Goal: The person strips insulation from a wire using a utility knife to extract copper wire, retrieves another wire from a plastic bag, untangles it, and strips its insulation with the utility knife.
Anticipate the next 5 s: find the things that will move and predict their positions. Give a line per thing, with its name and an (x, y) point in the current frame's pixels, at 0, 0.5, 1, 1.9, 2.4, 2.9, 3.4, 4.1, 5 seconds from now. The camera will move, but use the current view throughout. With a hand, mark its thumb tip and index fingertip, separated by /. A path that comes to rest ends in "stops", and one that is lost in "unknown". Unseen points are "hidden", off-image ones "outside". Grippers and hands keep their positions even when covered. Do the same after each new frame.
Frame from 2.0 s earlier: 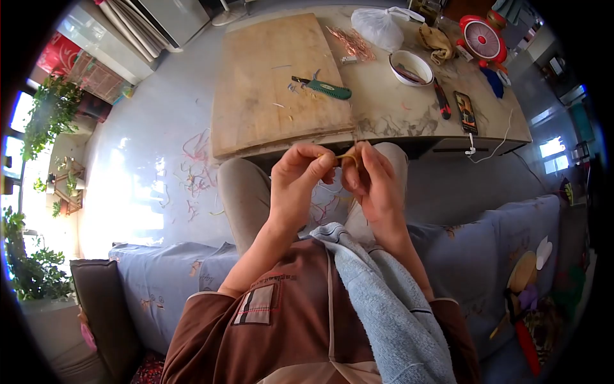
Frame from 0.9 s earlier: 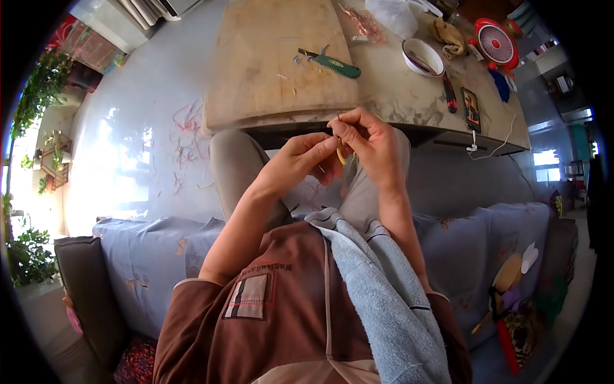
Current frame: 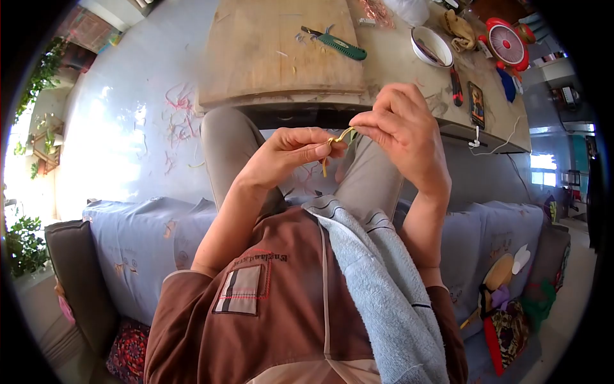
copper wire strand: (347, 131) (330, 123) (344, 88) (352, 120) (417, 186) (377, 214) (354, 199) (361, 154) (383, 231)
yellow wire insulation: (335, 139) (323, 135) (326, 111) (328, 126) (332, 220) (352, 204) (344, 205) (343, 148) hidden
left hand: (329, 147)/(341, 145) (320, 139)/(329, 145) (319, 134)/(324, 132) (287, 95)/(298, 94) (327, 156)/(339, 181) (128, 127)/(119, 114) (344, 189)/(349, 187) (340, 152)/(345, 146) (156, 154)/(150, 170)
right hand: (365, 130)/(365, 120) (343, 119)/(337, 109) (344, 83)/(340, 84) (401, 94)/(388, 102) (426, 187)/(392, 225) (480, 220)/(432, 235) (407, 138)/(401, 162) (362, 155)/(360, 152) (421, 222)/(395, 235)

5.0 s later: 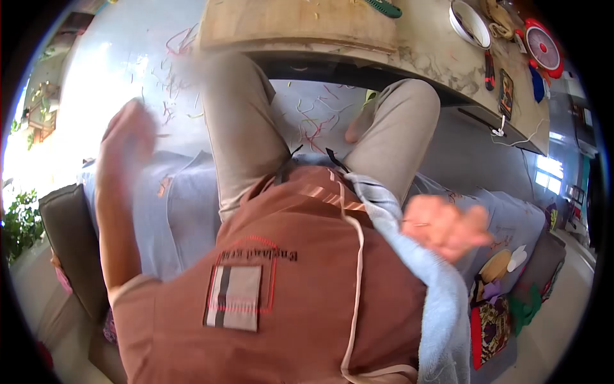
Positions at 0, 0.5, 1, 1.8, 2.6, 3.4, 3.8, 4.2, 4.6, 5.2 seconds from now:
copper wire strand: (416, 225) (385, 147) (411, 131) (348, 153) (374, 104) (362, 121) (380, 117) (396, 135) (416, 74) (427, 27)
left hand: (140, 109)/(133, 129) (311, 150)/(326, 138) (345, 143)/(352, 136) (328, 151)/(330, 149) (361, 111)/(358, 104) (386, 102)/(379, 104) (390, 144)/(390, 114) (400, 152)/(397, 144) (384, 149)/(385, 148) (329, 28)/(327, 11)
right hand: (463, 224)/(429, 231) (480, 146)/(447, 162) (433, 116)/(419, 99) (341, 178)/(336, 164) (365, 117)/(373, 115) (369, 118)/(353, 91) (372, 137)/(359, 126) (377, 173)/(370, 172) (366, 158)/(353, 138) (423, 30)/(419, 29)

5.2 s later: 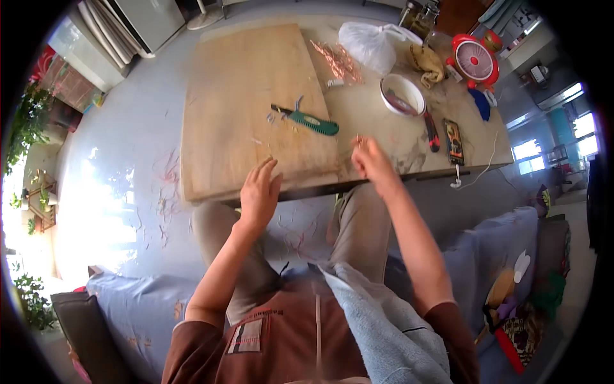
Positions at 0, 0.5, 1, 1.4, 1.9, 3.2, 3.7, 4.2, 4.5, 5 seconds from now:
green utility knife: (310, 121) (304, 119) (397, 97) (379, 82) (373, 91) (418, 98) (428, 111) (422, 106) (421, 107) (405, 89)
white plastic bag: (368, 45) (368, 45) (368, 45) (368, 45) (368, 45) (372, 48) (359, 45) (350, 47) (351, 33) (325, 60)
left hand: (279, 178)/(275, 162) (344, 184)/(338, 153) (262, 112)/(256, 98) (293, 108)/(288, 96) (172, 130)/(167, 128) (383, 32)/(383, 25) (393, 15)/(389, 13) (365, 25)/(366, 18) (365, 1)/outside (347, 13)/(359, 8)
right hand: (355, 146)/(352, 145) (314, 124)/(317, 107) (398, 112)/(401, 99) (381, 96)/(383, 87) (383, 99)/(379, 94) (433, 111)/(425, 99) (430, 109)/(426, 101) (426, 104)/(421, 96) (423, 105)/(419, 98) (401, 94)/(401, 89)

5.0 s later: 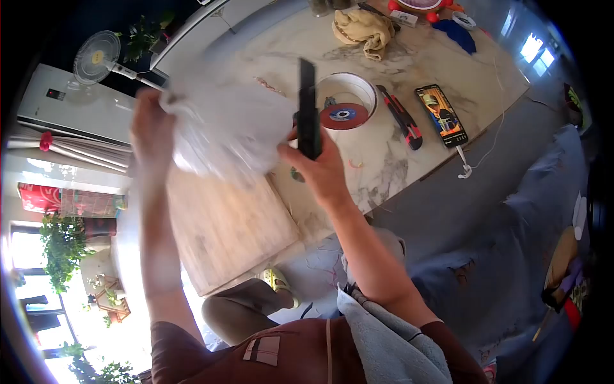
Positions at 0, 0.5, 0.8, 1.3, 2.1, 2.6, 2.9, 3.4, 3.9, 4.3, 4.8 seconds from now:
green utility knife: (308, 115) (208, 198) (228, 167) (279, 138) (238, 180) (283, 141) (262, 147) (287, 131) (281, 132) (272, 145) (271, 139)
white plastic bag: (228, 130) (225, 221) (210, 208) (212, 194) (231, 203) (226, 198) (233, 190) (233, 193) (243, 194) (228, 198) (239, 210)
multicolored wire bundle: hidden hidden hidden hidden hidden (194, 212) (192, 206) (206, 205) (197, 200) (184, 207) (198, 236)
left hand: (167, 111)/(168, 96) (188, 212)/(181, 202) (155, 226)/(152, 223) (138, 234)/(138, 229) (249, 268)/(250, 259) (177, 214)/(146, 199) (211, 206)/(185, 179) (196, 230)/(180, 207) (199, 213)/(193, 203) (191, 216)/(177, 206) (255, 272)/(255, 252)
right hand: (283, 148)/(290, 132) (219, 222)/(220, 203) (229, 189)/(235, 175) (255, 157)/(266, 148) (238, 203)/(240, 196) (261, 163)/(270, 155) (241, 167)/(250, 154) (269, 154)/(278, 148) (268, 156)/(278, 152) (256, 171)/(270, 170) (254, 165)/(268, 165)

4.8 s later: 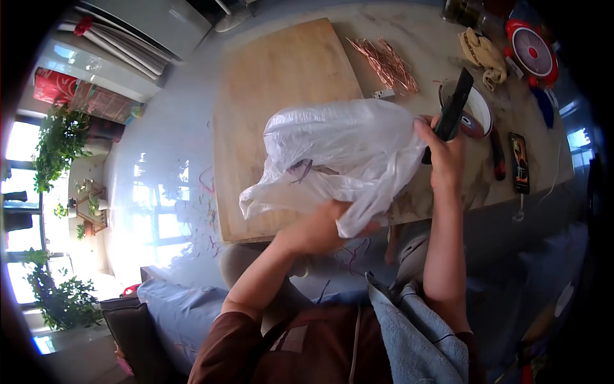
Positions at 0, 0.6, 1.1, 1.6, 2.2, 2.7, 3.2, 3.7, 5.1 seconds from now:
green utility knife: (452, 113) (446, 112) (443, 118) (459, 119) (450, 123) (405, 137) (410, 126) (389, 135) (412, 129)
white plastic bag: (336, 158) (342, 154) (325, 157) (340, 156) (354, 159) (322, 157) (327, 167) (322, 173) (334, 158)
multicolored wire bundle: (300, 169) (294, 152) (294, 152) (294, 152) (294, 152) (294, 152) (298, 171) (302, 189) hidden
yellow-green wire coil: (320, 120) (304, 108) (320, 117) (337, 127) (322, 142) (324, 160) stops
left hand: (367, 238)/(369, 215) (307, 113)/(299, 107) (286, 119)/(281, 121) (335, 151)/(342, 135) (319, 167)/(329, 155) (352, 195)/(363, 176) (338, 217)/(349, 197) (385, 222)/(387, 209) (338, 153)/(336, 144)
right hand: (417, 123)/(431, 132) (413, 124)/(428, 129) (412, 128)/(431, 128) (426, 127)/(443, 129) (424, 135)/(432, 136) (387, 158)/(387, 144) (409, 140)/(419, 135) (382, 161)/(396, 149) (404, 151)/(412, 144)

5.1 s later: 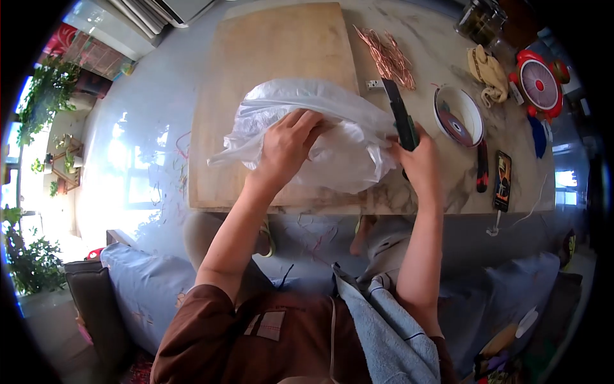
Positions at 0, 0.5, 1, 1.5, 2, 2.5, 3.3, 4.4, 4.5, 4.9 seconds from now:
green utility knife: (402, 121) (390, 127) (401, 122) (393, 131) (392, 126) (430, 136) (495, 169) stops
white plastic bag: (317, 134) (308, 134) (315, 135) (320, 138) (343, 153) (341, 128) (442, 35) (476, 46) stops
red abrasive disc: (453, 125) (453, 125) (453, 125) (453, 125) (453, 125) (453, 125) (453, 125) (474, 93) (476, 92) (481, 106)
left hand: (322, 129)/(321, 120) (339, 162)/(341, 141) (316, 160)/(318, 122) (264, 149)/(252, 119) (326, 142)/(327, 109) (257, 39)/(272, 36) (423, 1)/outside (471, 81)/(467, 79) (471, 81)/(466, 80) (458, 112)/(455, 100)
right hand: (390, 141)/(400, 137) (381, 151)/(394, 140) (395, 143)/(409, 136) (389, 154)/(400, 144) (378, 153)/(381, 141) (415, 151)/(419, 147) (483, 154)/(485, 159) stops

